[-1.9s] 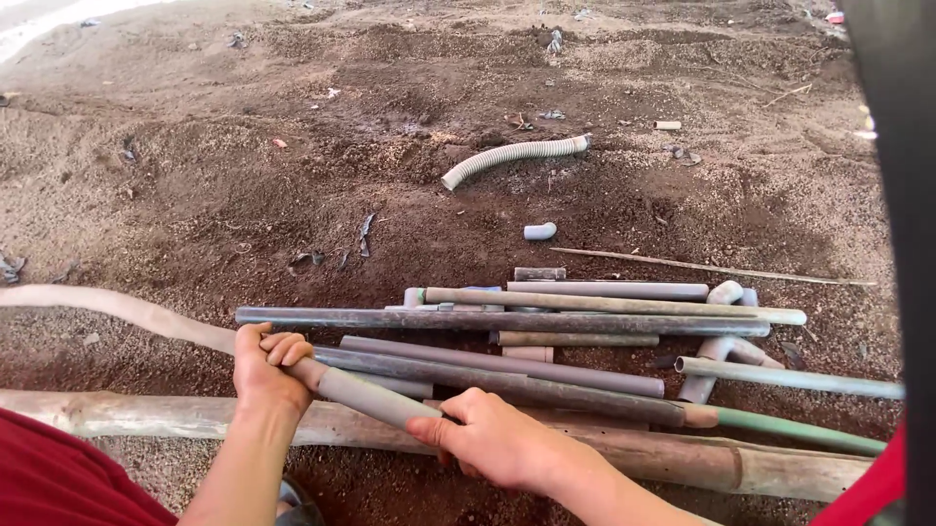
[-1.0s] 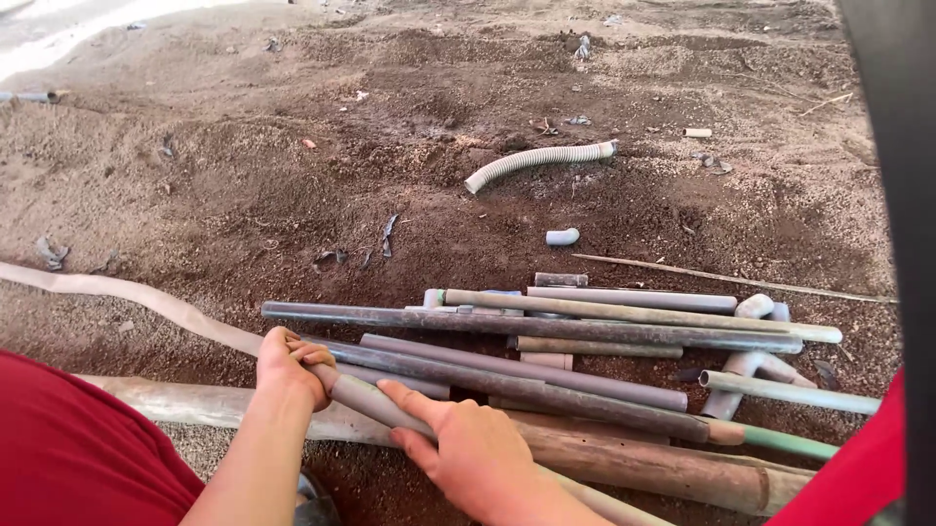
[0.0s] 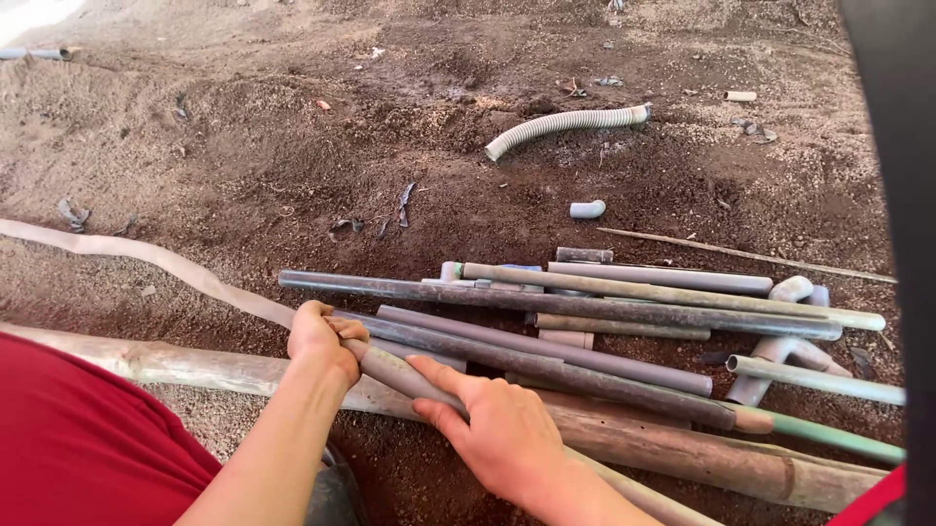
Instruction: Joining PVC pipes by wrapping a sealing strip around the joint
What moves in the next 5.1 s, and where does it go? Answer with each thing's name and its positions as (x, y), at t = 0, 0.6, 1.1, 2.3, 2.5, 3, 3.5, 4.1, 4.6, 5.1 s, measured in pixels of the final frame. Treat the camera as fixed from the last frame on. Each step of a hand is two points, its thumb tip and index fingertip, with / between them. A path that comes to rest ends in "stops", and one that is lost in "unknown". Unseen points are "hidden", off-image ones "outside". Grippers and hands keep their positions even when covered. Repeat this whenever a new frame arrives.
long grey PVC pipe with flat hose attached: (398, 376) (415, 372) (410, 375) (420, 373) (431, 365) (549, 381) (549, 408) (542, 375) (554, 342) (532, 369)
left hand: (325, 310)/(319, 314) (339, 305)/(337, 308) (337, 305)/(331, 315) (350, 308)/(339, 323) (355, 320)/(350, 324) (371, 295)/(379, 304) (399, 324)/(402, 319) (371, 309)/(374, 310) (361, 307)/(364, 311) (301, 264)/(242, 276)
right hand: (421, 405)/(414, 364) (427, 399)/(435, 367) (432, 406)/(417, 370) (442, 401)/(431, 384) (455, 393)/(463, 385) (589, 440)/(618, 431) (627, 465)/(623, 457) (599, 420)/(615, 414) (616, 370)/(612, 329) (684, 379)/(720, 315)

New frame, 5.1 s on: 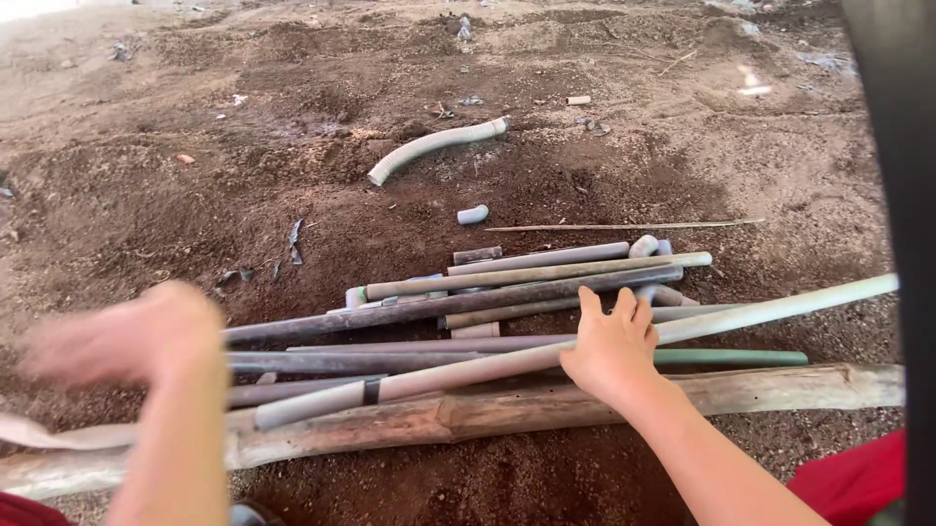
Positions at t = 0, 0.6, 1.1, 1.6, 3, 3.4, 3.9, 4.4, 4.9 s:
long grey PVC pipe with flat hose attached: (439, 378) (436, 381) (410, 367) (411, 330) (311, 343) (338, 432) (314, 399) (354, 418) (372, 436)
dark pipe with orange end: (402, 361) (402, 361) (402, 361) (402, 361) (402, 361) (402, 361) (402, 361) (402, 361) (469, 344)
left hand: (167, 326)/(91, 353) (494, 378)/(504, 358) (472, 368)/(484, 343) (365, 313)/(351, 310) (59, 375)/(13, 402) (417, 355)/(390, 403) (338, 438)/(331, 405) (378, 437)/(345, 434) (387, 469)/(343, 442)
right hand: (568, 353)/(587, 291) (563, 374)/(592, 304) (563, 381)/(582, 325) (579, 322)/(581, 315) (520, 304)/(513, 291) (407, 432)/(420, 372) (491, 336)/(488, 307) (597, 398)/(601, 374) (667, 321)/(693, 274)

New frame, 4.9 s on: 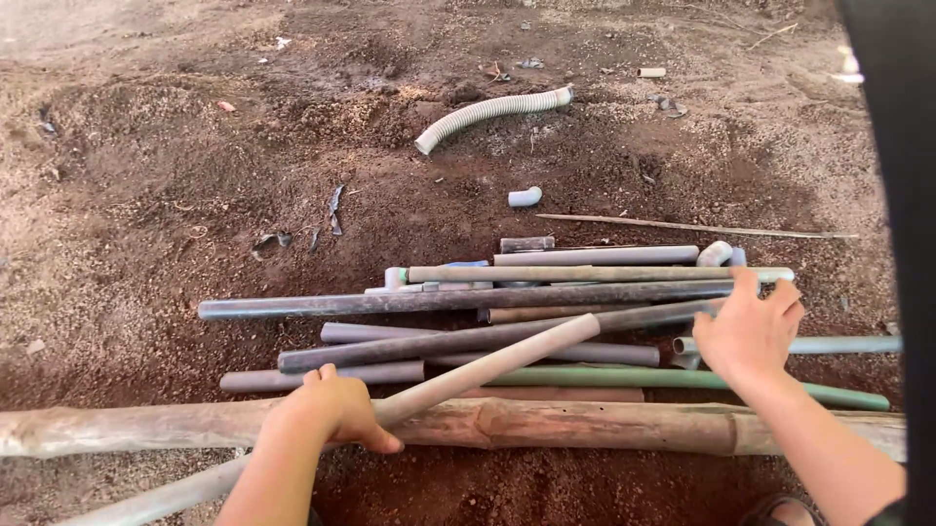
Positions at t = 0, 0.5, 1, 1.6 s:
long grey PVC pipe with flat hose attached: (383, 412) (391, 411) (400, 398) (425, 409)
dark pipe with orange end: (505, 336) (519, 320) stops
thick bamboo pole: (486, 424) (486, 424) (504, 411) (525, 414)
left hand: (398, 447)/(354, 414) (400, 450)/(372, 423) (426, 439)/(382, 414) (456, 443)/(405, 427)
right hand: (703, 319)/(736, 272) (663, 378)/(703, 328) (688, 394)/(671, 420) (708, 375)/(686, 398)

